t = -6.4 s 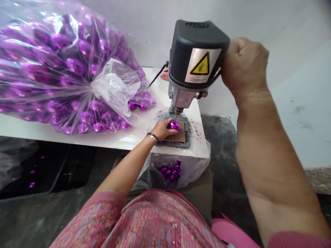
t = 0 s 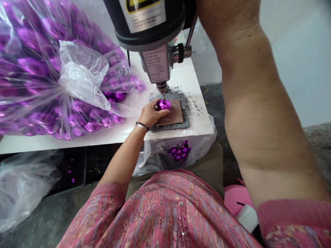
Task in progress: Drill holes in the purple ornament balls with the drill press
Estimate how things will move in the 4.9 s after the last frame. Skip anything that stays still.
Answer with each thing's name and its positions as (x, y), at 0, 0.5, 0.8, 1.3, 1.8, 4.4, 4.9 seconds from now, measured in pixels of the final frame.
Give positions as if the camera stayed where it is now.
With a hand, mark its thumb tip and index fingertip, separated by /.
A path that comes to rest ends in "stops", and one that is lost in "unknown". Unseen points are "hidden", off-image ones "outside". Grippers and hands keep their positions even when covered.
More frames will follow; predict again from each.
drill press feed lever with red knob: hidden hidden hidden (198, 61) (195, 66) (195, 21) hidden

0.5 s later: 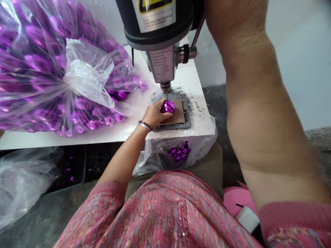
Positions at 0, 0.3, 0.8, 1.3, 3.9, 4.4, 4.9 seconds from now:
drill press feed lever with red knob: hidden hidden (203, 62) (200, 67) (202, 23) hidden hidden
shiny purple ornament ball: hidden hidden hidden hidden (162, 106) (166, 106) (170, 108)
left hand: (170, 115)/(169, 102) (171, 114)/(170, 102) (172, 114)/(171, 101) (173, 115)/(171, 101) (166, 108)/(164, 104) (169, 113)/(167, 101) (172, 115)/(170, 101)

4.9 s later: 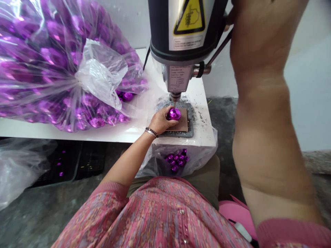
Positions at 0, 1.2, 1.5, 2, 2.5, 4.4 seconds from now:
drill press feed lever with red knob: hidden (213, 84) (214, 83) (223, 61) (223, 60) hidden
shiny purple ornament ball: (174, 114) (176, 114) (176, 115) (170, 146) hidden hidden
left hand: (176, 122)/(175, 108) (176, 122)/(176, 108) (177, 122)/(176, 108) (167, 139)/(171, 123) unknown

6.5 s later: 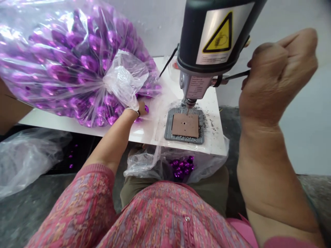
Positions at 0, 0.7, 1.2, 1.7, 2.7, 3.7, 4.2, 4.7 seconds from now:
drill press feed lever with red knob: (241, 75) hidden hidden (240, 59) (230, 93) (241, 72) (243, 73) (240, 75)
shiny purple ornament ball: (145, 110) (177, 119) (183, 117) (188, 119) (186, 120) hidden hidden hidden
left hand: (145, 111)/(145, 108) (177, 116)/(177, 113) (184, 119)/(181, 113) (187, 125)/(186, 116) (187, 125)/(187, 116) (159, 110)/(163, 108) unknown

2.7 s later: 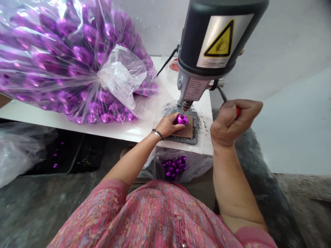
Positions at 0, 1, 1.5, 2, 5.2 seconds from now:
drill press feed lever with red knob: (224, 97) (235, 78) (237, 80) (235, 81) (237, 72)
left hand: (181, 126)/(182, 117) (155, 110)/(159, 107) unknown
right hand: (228, 107)/(223, 109) (267, 47)/(259, 64) (253, 58)/(246, 74) (257, 59)/(245, 75) (270, 26)/(271, 45)

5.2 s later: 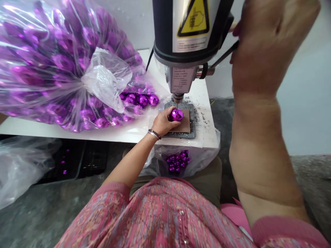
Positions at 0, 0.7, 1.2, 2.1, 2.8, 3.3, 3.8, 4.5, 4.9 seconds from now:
drill press feed lever with red knob: (227, 54) (218, 84) (216, 85) (225, 62) (224, 63) (224, 65) (221, 72) (216, 87) (218, 83)
shiny purple ornament ball: (154, 101) (154, 101) (154, 101) (155, 101) (170, 115) (174, 114) (177, 115) stops
left hand: (178, 123)/(177, 108) (179, 123)/(178, 109) (179, 123)/(178, 109) (158, 102)/(154, 98) (174, 117)/(172, 115) (175, 120)/(173, 112) (178, 122)/(178, 112) stops
right hand: outside/(264, 12) (225, 89)/(221, 93) (228, 85)/(226, 97) (254, 18)/(252, 39) (255, 17)/(256, 36) (249, 24)/(260, 41) (239, 53)/(246, 70) (224, 93)/(219, 95) (236, 80)/(228, 89)

